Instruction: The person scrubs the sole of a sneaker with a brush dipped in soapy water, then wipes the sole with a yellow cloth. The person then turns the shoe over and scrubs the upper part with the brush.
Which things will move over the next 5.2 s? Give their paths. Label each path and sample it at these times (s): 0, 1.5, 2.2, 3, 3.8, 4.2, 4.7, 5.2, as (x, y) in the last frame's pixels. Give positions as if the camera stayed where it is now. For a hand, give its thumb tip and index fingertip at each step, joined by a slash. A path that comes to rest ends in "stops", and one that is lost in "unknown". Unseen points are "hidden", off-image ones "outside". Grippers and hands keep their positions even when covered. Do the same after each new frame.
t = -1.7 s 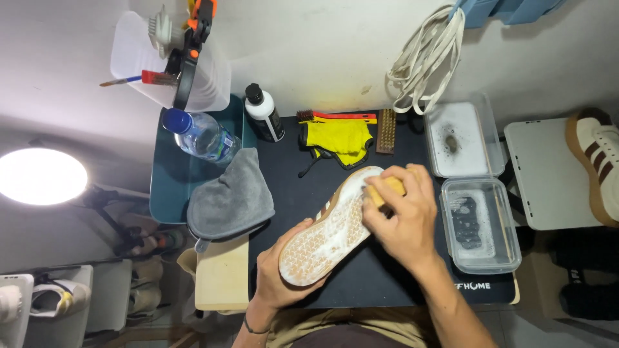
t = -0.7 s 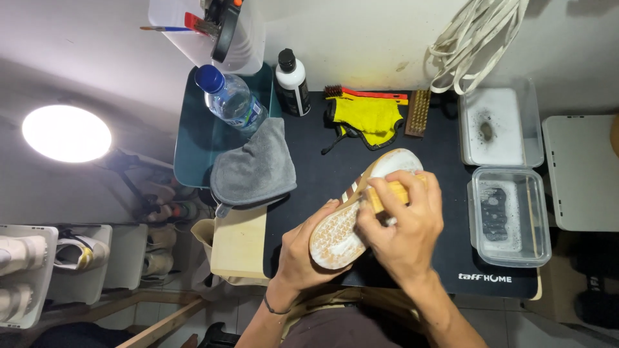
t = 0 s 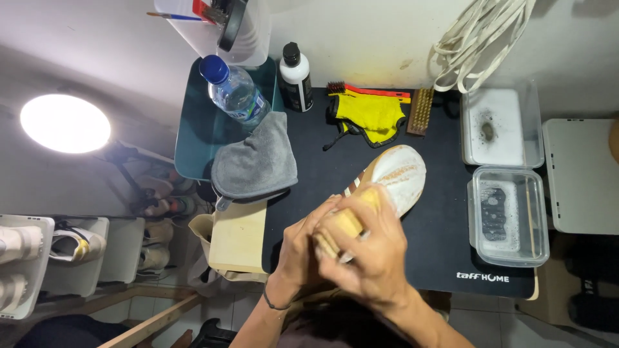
cream sneaker with brown stripes and gum sole: (385, 189) (360, 205) (367, 204) (391, 199) stops
wooden brush with blue bristles: (348, 222) (402, 197) (428, 165) (498, 119) (500, 113) (498, 117) (504, 113) (494, 118)
left hand: (338, 229)/(330, 201) (354, 253)/(330, 197) (361, 251)/(335, 194) (381, 243)/(357, 190) stops
right hand: (317, 246)/(326, 227) (382, 208)/(383, 198) (435, 173)/(431, 145) (492, 114)/(509, 109) (490, 117)/(510, 112) (489, 118)/(506, 112) (497, 117)/(511, 114) (489, 117)/(508, 111)

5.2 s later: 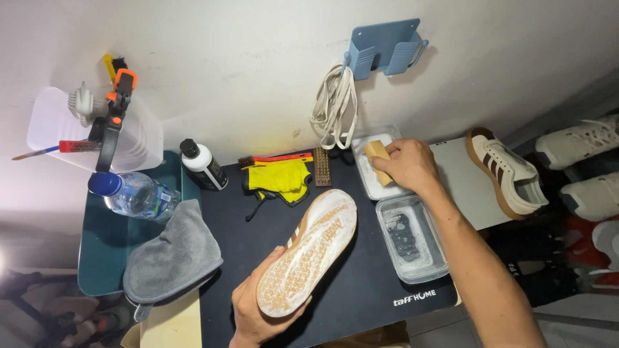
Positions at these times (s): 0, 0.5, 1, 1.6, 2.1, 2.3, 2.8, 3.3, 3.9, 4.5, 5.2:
cream sneaker with brown stripes and gum sole: (308, 253) (308, 254) (309, 253) (310, 255) (310, 255) (309, 256) (277, 270) (270, 281) (263, 284) (262, 285) (247, 291)
wooden brush with blue bristles: (378, 160) (390, 153) (411, 140) (417, 142) (419, 137) (407, 147) (382, 174) (346, 206) (337, 206) (336, 210) (336, 214)
yellow cloth with dark trim: (277, 179) (277, 179) (277, 179) (277, 179) (277, 179) (277, 179) (277, 179) (277, 179) (277, 179) (273, 183) (276, 216)
left hand: (311, 297)/(274, 255) (312, 299)/(274, 255) (311, 299)/(275, 255) (314, 299)/(276, 255) (315, 300)/(276, 257) (314, 299)/(274, 257) (286, 320)/(242, 279) (275, 325)/(246, 295) (274, 330)/(229, 294) (267, 329)/(221, 292) (259, 336)/(213, 300)
right hand: (373, 161)/(387, 153) (390, 149)/(398, 146) (411, 141)/(428, 132) (415, 148)/(436, 144) (418, 145)/(440, 140) (406, 157)/(426, 148) (381, 191)/(411, 179) (331, 225)/(359, 223) (333, 207)/(330, 186) (289, 187)/(295, 168) (286, 223)/(273, 204)

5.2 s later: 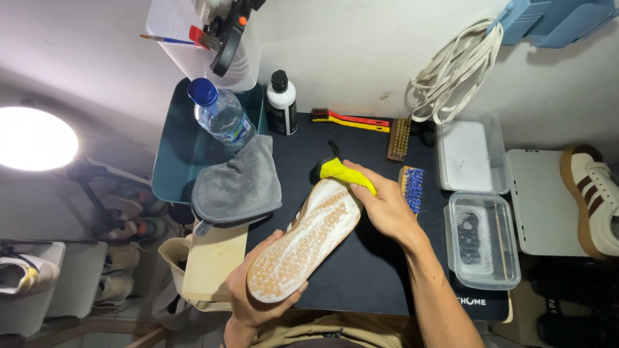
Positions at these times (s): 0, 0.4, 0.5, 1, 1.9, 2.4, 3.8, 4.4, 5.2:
cream sneaker with brown stripes and gum sole: (305, 240) (305, 242) (305, 242) (308, 243) (316, 229) (317, 236) (324, 210) (325, 207) (334, 186)
yellow cloth with dark trim: (346, 175) (351, 193) (350, 198) (344, 225) (390, 152) (345, 160) (402, 167) (373, 186) (346, 223)
left hand: (307, 285)/(271, 238) (309, 283)/(273, 235) (311, 283)/(274, 237) (312, 286)/(274, 240) (317, 280)/(279, 229) (324, 286)/(289, 231) (333, 252)/(301, 206) (340, 248)/(302, 202) (333, 251)/(298, 204)
right hand: (356, 185)/(345, 162) (364, 205)/(352, 182) (364, 215)/(352, 190) (359, 242)/(346, 215) (405, 154)/(406, 143) (363, 170)/(360, 161) (420, 176)/(415, 138) (376, 199)/(383, 190) (358, 244)/(354, 227)

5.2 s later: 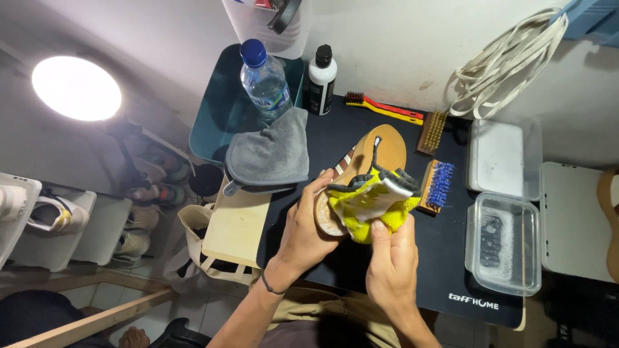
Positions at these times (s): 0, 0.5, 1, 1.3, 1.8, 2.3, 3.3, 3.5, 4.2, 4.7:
cream sneaker with brown stripes and gum sole: (366, 164) (348, 196) (371, 167) (369, 172) (361, 176) (362, 182) (351, 199) (347, 201) (377, 172) (355, 222)
yellow cloth with dark trim: (373, 201) (388, 160) (334, 197) (337, 216) (369, 227) (401, 201) (435, 144) (402, 162) (350, 220) (421, 141)
left hand: (355, 228)/(328, 177) (357, 233)/(326, 179) (352, 225)/(340, 205) (344, 229)/(325, 232) (333, 228)/(328, 175) (354, 234)/(333, 179) (338, 247)/(321, 192) (340, 249)/(325, 195) (327, 228)/(319, 193) (330, 260)/(334, 201)
right hand: (382, 222)/(379, 207) (392, 179)/(404, 157) (350, 213)/(348, 208) (355, 226)/(351, 224) (387, 236)/(380, 234) (408, 219)/(417, 198) (443, 161)/(462, 134) (416, 175)/(421, 154) (370, 231)/(365, 194) (436, 154)/(430, 123)

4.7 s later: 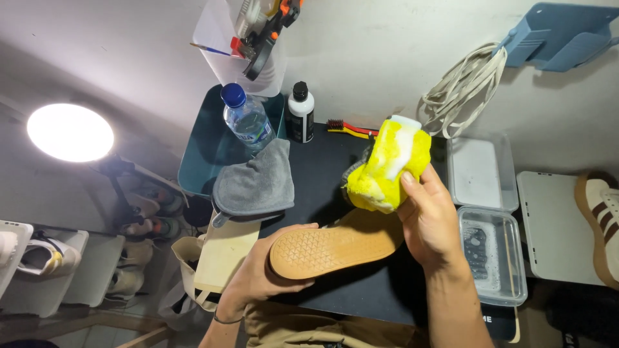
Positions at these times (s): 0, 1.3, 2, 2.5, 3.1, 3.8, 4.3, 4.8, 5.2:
cream sneaker with brown stripes and gum sole: (337, 246) (336, 254) (335, 254) (335, 253) (337, 247) (337, 247) (336, 245) (345, 245) (350, 237)
wooden brush with blue bristles: (412, 198) (412, 198) (412, 198) (412, 198) (420, 200) (421, 198) (425, 172) stops
yellow cloth with dark trim: (389, 165) (345, 162) (329, 166) (329, 158) stops
left hand: (315, 285)/(315, 227) (308, 298)/(310, 235) (306, 298)/(311, 235) (306, 296)/(311, 234) (308, 286)/(305, 232) (306, 285)/(306, 232) (305, 283)/(307, 231) (323, 287)/(321, 247) (320, 286)/(339, 269)
right hand: (404, 176)/(398, 148) (360, 161)/(353, 145) (347, 168)/(343, 148) (359, 157)/(357, 148) (419, 226)/(427, 203) (414, 221)/(435, 188) (415, 193)/(436, 162) (408, 220)/(408, 207) (391, 201)/(395, 179)

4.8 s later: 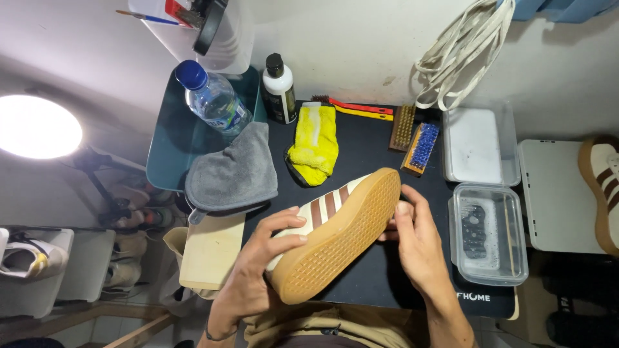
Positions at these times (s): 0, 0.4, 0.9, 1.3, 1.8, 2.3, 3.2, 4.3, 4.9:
cream sneaker with brown stripes and gum sole: (334, 235) (339, 226) (350, 213) (351, 214) (349, 229) (338, 226) (334, 202) (333, 226) (329, 227)
left hand: (310, 284)/(305, 242) (309, 281)/(326, 263) (324, 257)/(317, 238) (312, 231)/(304, 235) (365, 201)/(359, 142) (338, 172)/(357, 144) (310, 154)/(333, 143) (359, 195)/(362, 156) (301, 216)/(328, 177)
right hand: (401, 203)/(401, 188) (382, 185)/(387, 158) (392, 183)/(397, 139) (396, 187)/(399, 144) (389, 192)/(390, 143) (404, 174)/(389, 153) (372, 195)/(374, 167) (362, 216)/(390, 147) (383, 196)/(390, 162)

